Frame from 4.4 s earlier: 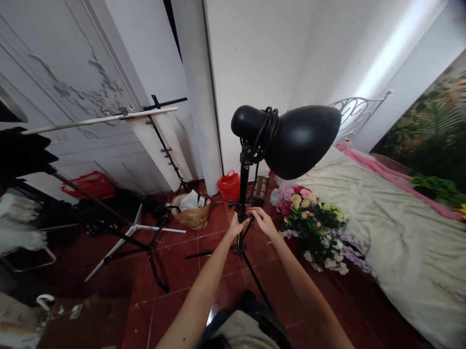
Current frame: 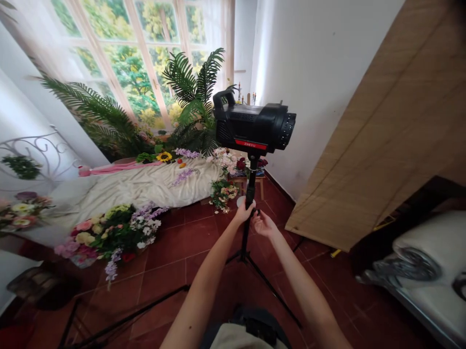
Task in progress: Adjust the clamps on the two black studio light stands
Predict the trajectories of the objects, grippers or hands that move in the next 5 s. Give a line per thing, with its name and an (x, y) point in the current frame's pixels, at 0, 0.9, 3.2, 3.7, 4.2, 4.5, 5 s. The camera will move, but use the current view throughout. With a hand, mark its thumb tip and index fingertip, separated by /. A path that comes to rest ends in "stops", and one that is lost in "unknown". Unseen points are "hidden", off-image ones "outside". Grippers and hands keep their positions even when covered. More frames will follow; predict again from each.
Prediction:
black light stand with red-labelled LED studio light: (250, 190) (252, 192) (255, 155) (254, 161) stops
right hand: (259, 211)/(257, 214) (256, 211)/(258, 213) (243, 162)/(247, 171) (255, 187)/(256, 183) (259, 208)/(260, 208) (256, 210)/(257, 215) (252, 214)/(254, 218)

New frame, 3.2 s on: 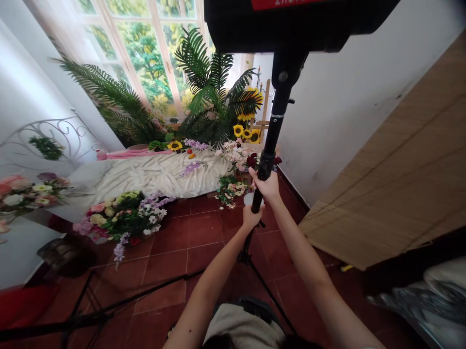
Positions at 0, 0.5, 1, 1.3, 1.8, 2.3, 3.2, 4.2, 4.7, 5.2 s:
black light stand with red-labelled LED studio light: (267, 163) (265, 164) (265, 165) (264, 165) (265, 165) (264, 166) (266, 166) (260, 193) hidden hidden
right hand: (250, 169)/(254, 180) (262, 201)/(265, 195) (265, 223)/(267, 221) (261, 225)/(262, 230) (256, 229)/(257, 232) (266, 221)/(264, 230) (264, 224)/(272, 225) (251, 230)/(247, 234) (82, 273)/(88, 277) outside

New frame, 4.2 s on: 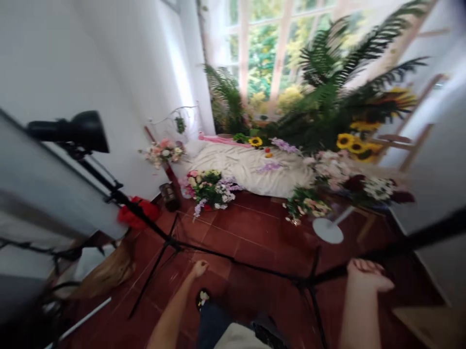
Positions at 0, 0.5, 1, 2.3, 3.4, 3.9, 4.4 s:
black light stand with dome lamp: (116, 194) (116, 194) (110, 198) (115, 198) (114, 197) (110, 197) (105, 188)
left hand: (213, 263)/(210, 267) (123, 212)/(117, 210) (121, 199)/(121, 202) (124, 198)/(121, 200) (125, 198)/(123, 200) unknown
right hand: (384, 268)/(380, 271) (213, 214)/(214, 219) (146, 215)/(150, 222) (129, 202)/(130, 203) unknown

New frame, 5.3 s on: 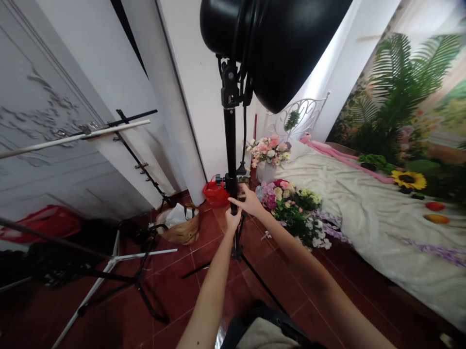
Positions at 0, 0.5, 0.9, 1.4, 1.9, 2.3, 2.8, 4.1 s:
right hand: (231, 201)/(234, 189) (248, 214)/(243, 211) (245, 211)/(247, 209) (246, 213)/(243, 213) (242, 209)/(245, 210) (244, 214)/(242, 212) (244, 217)/(240, 211) (245, 209)/(243, 216)

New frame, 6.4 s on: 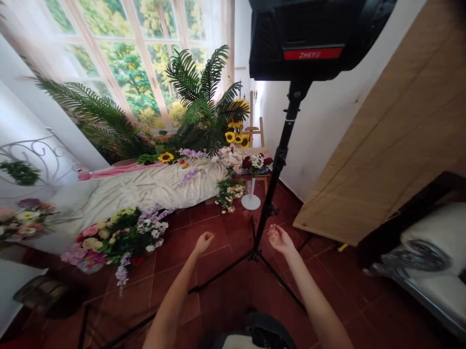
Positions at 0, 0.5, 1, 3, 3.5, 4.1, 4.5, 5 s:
black light stand with red-labelled LED studio light: (280, 158) (275, 159) (275, 159) (274, 159) (278, 158) (277, 162) (273, 188) (274, 188)
left hand: (216, 235)/(212, 237) (277, 195)/(277, 194) (281, 193)/(277, 198) (279, 195)/(275, 199) (281, 195)/(277, 199) (282, 202)/(276, 200) (276, 205)/(273, 199) unknown
right hand: (275, 228)/(274, 227) (282, 207)/(284, 208) (282, 208)/(285, 208) (284, 189)/(290, 181) (278, 160)/(286, 147) (276, 164)/(283, 153) (270, 190)/(275, 181) (269, 191)/(276, 183)

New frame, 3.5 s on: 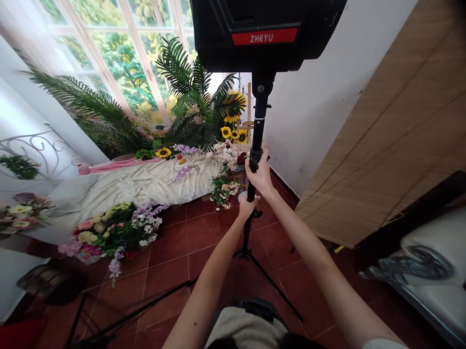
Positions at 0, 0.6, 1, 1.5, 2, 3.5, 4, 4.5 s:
black light stand with red-labelled LED studio light: (255, 158) (254, 162) (251, 190) stops
left hand: (259, 198)/(256, 202) (259, 206)/(255, 203) (254, 207)/(253, 202) unknown
right hand: (246, 161)/(257, 147) (246, 166)/(255, 153) (245, 193)/(252, 183) (245, 194)/(253, 185) (245, 201)/(254, 189) (260, 216)/(262, 217) (261, 209)/(259, 218) (262, 213)/(262, 212)

